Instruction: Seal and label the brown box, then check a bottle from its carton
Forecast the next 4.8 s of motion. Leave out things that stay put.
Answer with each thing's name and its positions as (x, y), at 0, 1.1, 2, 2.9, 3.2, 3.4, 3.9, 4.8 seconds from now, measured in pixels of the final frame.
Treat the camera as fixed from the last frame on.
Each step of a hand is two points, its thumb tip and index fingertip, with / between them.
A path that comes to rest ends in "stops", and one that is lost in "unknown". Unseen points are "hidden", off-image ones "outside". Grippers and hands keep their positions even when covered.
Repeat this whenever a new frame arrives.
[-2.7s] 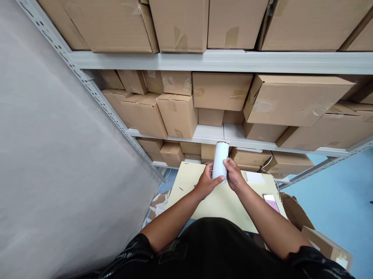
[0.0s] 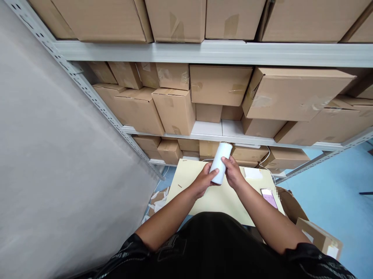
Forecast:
pale blue cylindrical bottle: (221, 163) (221, 166) (228, 166) (209, 173) (208, 176) (210, 179) (207, 181) hidden
left hand: (219, 169)/(217, 165) (217, 170)/(221, 169) (204, 180)/(205, 177) (206, 187)/(201, 176) (207, 188)/(202, 173) (208, 189)/(205, 176) (201, 190)/(203, 176) (204, 180)/(203, 179)
right hand: (221, 156)/(223, 157) (223, 162)/(221, 159) (228, 165)/(229, 157) (208, 179)/(211, 166) (207, 183)/(207, 170) (210, 186)/(210, 175) (214, 181)/(216, 175) (210, 190)/(212, 173)

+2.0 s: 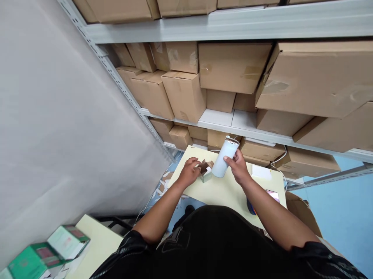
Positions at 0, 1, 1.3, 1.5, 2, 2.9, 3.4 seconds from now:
pale blue cylindrical bottle: (225, 157) (208, 161) (206, 164) (209, 168) (206, 169) hidden hidden
left hand: (201, 167)/(203, 164) (203, 174)/(202, 163) (204, 175)/(203, 161) (206, 176)/(205, 164) (199, 175)/(204, 164) (203, 168)/(204, 166) (203, 181)/(203, 170)
right hand: (224, 156)/(228, 149) (205, 167)/(211, 155) (204, 171)/(207, 158) (208, 174)/(210, 164) (213, 171)/(217, 165) (208, 178)/(214, 162) (207, 176)/(210, 171)

